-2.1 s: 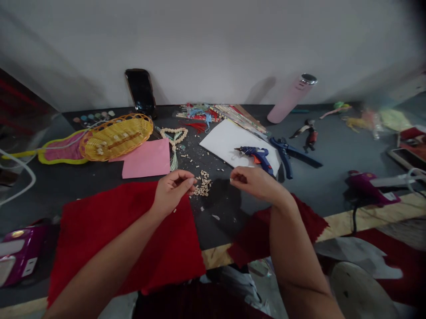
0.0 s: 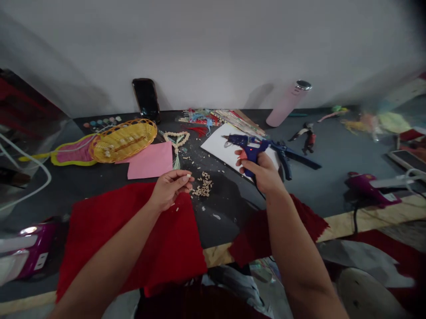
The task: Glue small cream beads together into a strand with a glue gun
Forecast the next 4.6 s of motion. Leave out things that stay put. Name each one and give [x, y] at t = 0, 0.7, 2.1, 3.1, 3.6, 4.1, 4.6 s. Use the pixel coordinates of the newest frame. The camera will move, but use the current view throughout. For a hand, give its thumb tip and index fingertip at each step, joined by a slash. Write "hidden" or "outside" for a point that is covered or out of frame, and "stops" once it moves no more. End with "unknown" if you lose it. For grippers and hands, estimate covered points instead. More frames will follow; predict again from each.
blue hot glue gun: [245, 146] [215, 169] [215, 168] [215, 169] [224, 164] [250, 149] [248, 152]
right hand: [241, 162]/[240, 155] [219, 182]/[214, 182] [220, 183]/[216, 183] [219, 184]/[217, 186] [230, 173]/[223, 174] [250, 156]/[254, 159] [219, 180]/[213, 181]

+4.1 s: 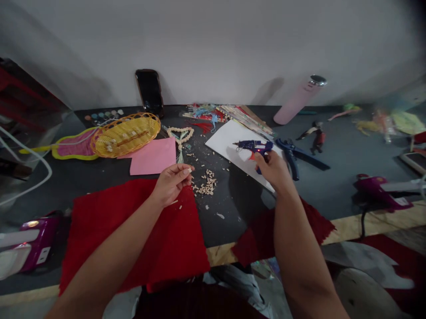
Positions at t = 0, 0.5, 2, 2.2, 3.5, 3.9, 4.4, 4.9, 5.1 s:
short cream bead strand: [191, 168] [192, 170] [201, 180] [200, 180] [201, 183] [201, 184] [201, 180] stops
left hand: [189, 171]/[190, 169] [191, 172]/[191, 170] [200, 182]/[200, 178] [200, 182]/[199, 178] [200, 185]/[197, 171] [200, 184]/[198, 169] [199, 181]/[197, 170] [198, 180]/[197, 174] [198, 180]/[197, 174]
right hand: [257, 154]/[260, 158] [224, 179]/[218, 180] [206, 181]/[205, 183] [207, 181]/[206, 181] [206, 184]/[200, 179] [205, 186]/[201, 183] [213, 181]/[208, 173] [219, 185]/[211, 186] [216, 185]/[213, 186]

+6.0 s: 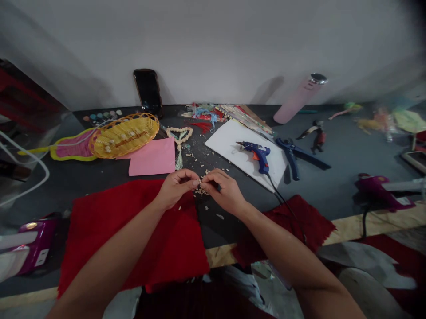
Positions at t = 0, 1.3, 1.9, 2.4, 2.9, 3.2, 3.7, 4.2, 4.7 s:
left hand: [199, 183]/[198, 180] [199, 187]/[198, 170] [200, 187]/[199, 172] [199, 186]/[198, 172] [199, 184]/[197, 171] [199, 184]/[197, 170] [198, 183]/[197, 169] [198, 184]/[195, 166] [198, 184]/[196, 166]

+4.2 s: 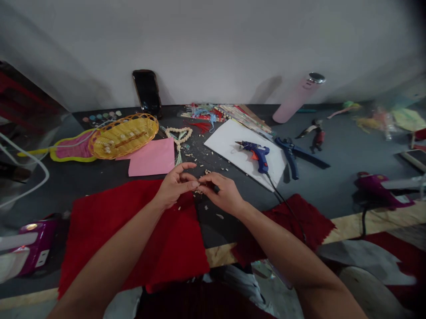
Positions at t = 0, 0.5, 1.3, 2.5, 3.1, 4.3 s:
short cream bead strand: [199, 183] [199, 183] [198, 180] [198, 184] [199, 184] [190, 174]
left hand: [198, 184]/[194, 166] [197, 184]/[195, 166] [195, 181]/[194, 167] [198, 184]/[198, 171] [198, 185]/[197, 168] [190, 174]/[187, 166]
right hand: [201, 187]/[199, 184] [202, 185]/[199, 184] [206, 184]/[200, 178] [203, 187]/[197, 184] [201, 188]/[197, 186] [264, 155]/[269, 152]

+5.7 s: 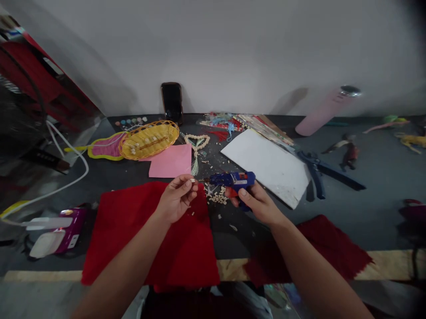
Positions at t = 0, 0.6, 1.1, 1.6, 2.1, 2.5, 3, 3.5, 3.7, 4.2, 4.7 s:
blue hot glue gun: [236, 181] [232, 181] [232, 181] [231, 182] [231, 181] [231, 181] [240, 177] [277, 159] [280, 161] [280, 165] [280, 165]
short cream bead strand: [194, 181] [197, 183] [196, 183] [197, 184] [196, 183] [196, 183] [195, 182] [198, 184] [199, 185] [201, 186] [203, 187]
left hand: [192, 183]/[190, 179] [195, 186]/[193, 183] [196, 186]/[194, 182] [196, 187]/[193, 183] [196, 187]/[193, 183] [195, 185]/[193, 182] [195, 184]/[194, 182] [196, 186]/[196, 182] [198, 187]/[196, 183] [200, 188]/[199, 185] [202, 189]/[201, 186]
right hand: [240, 190]/[234, 186] [237, 191]/[230, 180] [237, 192]/[230, 180] [237, 192]/[229, 185] [237, 192]/[231, 187] [235, 192]/[229, 178] [249, 183]/[241, 175] [274, 165]/[281, 156] [278, 164]/[297, 151] [228, 178]/[224, 175] [227, 182]/[225, 184]

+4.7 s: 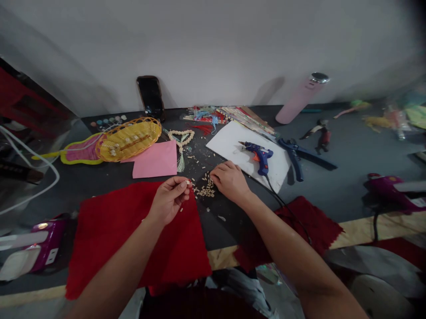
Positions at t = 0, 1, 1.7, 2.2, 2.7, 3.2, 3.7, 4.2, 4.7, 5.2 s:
short cream bead strand: [188, 183] [194, 189] [195, 189] [195, 189] [196, 191] [196, 192] [196, 194] [195, 190] [193, 187] [192, 185]
left hand: [187, 185]/[186, 182] [193, 189]/[192, 186] [194, 189]/[193, 187] [195, 190]/[193, 188] [195, 192]/[194, 183] [194, 191]/[195, 183] [197, 194]/[196, 186] [193, 191]/[194, 186] [193, 189]/[193, 183] [191, 187]/[192, 182]
right hand: [213, 175]/[212, 177] [201, 190]/[199, 192] [201, 191]/[200, 192] [201, 191]/[199, 192] [201, 199]/[195, 188] [202, 197]/[197, 191] [200, 198]/[196, 193] [219, 175]/[213, 171] [264, 161]/[272, 157] [262, 163]/[267, 165]

